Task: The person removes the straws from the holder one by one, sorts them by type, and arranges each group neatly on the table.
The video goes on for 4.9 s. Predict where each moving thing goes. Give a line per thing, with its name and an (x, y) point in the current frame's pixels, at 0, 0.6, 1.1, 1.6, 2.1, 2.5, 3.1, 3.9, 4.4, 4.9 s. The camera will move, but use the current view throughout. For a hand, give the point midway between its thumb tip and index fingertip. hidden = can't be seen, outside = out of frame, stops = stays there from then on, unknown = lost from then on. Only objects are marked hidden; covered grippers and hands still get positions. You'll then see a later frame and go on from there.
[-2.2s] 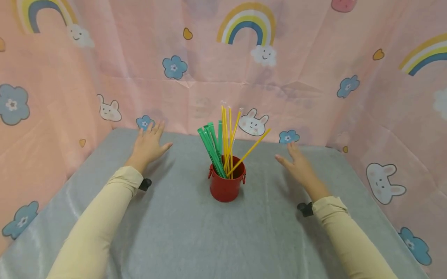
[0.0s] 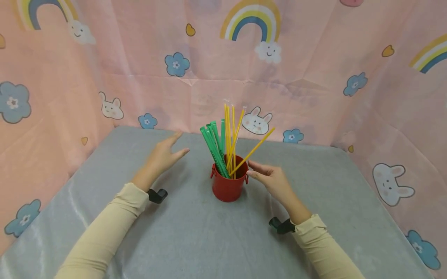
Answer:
green wrapped straw: (215, 153) (215, 153) (215, 153) (215, 153) (214, 153) (213, 149) (209, 142) (188, 129) (180, 143) (185, 167)
left hand: (192, 140) (201, 144) (210, 147) (216, 147) (218, 149) (217, 144) (212, 132) (191, 112) (185, 122) (195, 145)

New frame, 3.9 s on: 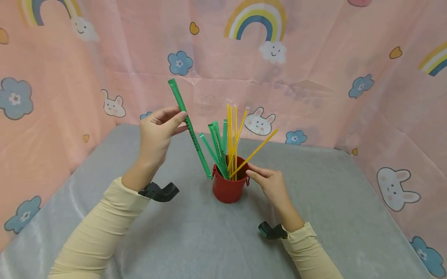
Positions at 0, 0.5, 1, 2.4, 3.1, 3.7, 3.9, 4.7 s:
green wrapped straw: (191, 129) (182, 142) (186, 167) (189, 185) stops
left hand: (193, 112) (187, 122) (197, 145) (202, 165) (202, 167) (200, 167) (202, 159) (207, 144)

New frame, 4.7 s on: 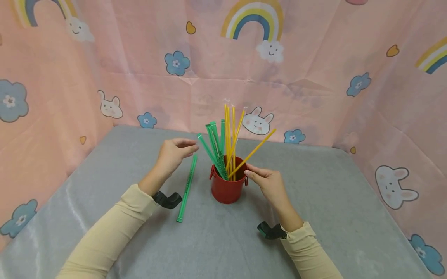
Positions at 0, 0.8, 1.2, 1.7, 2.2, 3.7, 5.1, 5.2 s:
green wrapped straw: (212, 158) (212, 158) (212, 158) (213, 154) (211, 145) (178, 141) (178, 180) (178, 181)
left hand: (205, 145) (214, 148) (217, 149) (216, 141) (212, 130) (182, 117) (193, 154) (193, 156)

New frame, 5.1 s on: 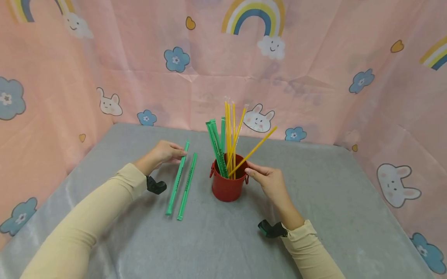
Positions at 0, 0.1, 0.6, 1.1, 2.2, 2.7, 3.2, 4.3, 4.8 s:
left hand: (193, 152) (193, 154) (194, 158) (194, 160) (195, 162) (193, 162) (192, 148) (203, 140) (211, 141)

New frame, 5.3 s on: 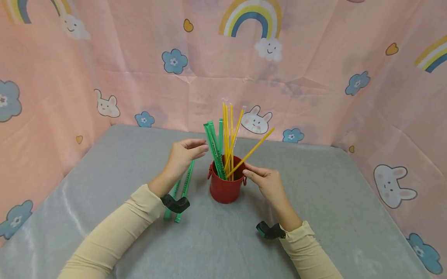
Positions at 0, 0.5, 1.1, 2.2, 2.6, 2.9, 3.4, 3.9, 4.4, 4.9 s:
green wrapped straw: (214, 152) (214, 152) (215, 152) (207, 142) (202, 137) (192, 132) (175, 131) (176, 140) (172, 146) (169, 162)
left hand: (214, 143) (217, 143) (220, 145) (210, 129) (201, 122) (190, 117) (173, 115) (179, 124) (178, 127) (182, 141)

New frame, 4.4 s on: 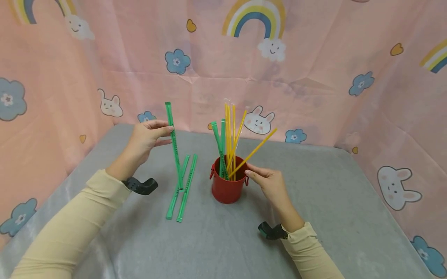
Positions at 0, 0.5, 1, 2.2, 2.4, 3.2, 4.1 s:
green wrapped straw: (175, 146) (172, 162) (169, 176) (167, 184) (167, 185) (168, 185) (166, 188)
left hand: (181, 127) (185, 141) (185, 153) (184, 165) (184, 165) (184, 166) (191, 145)

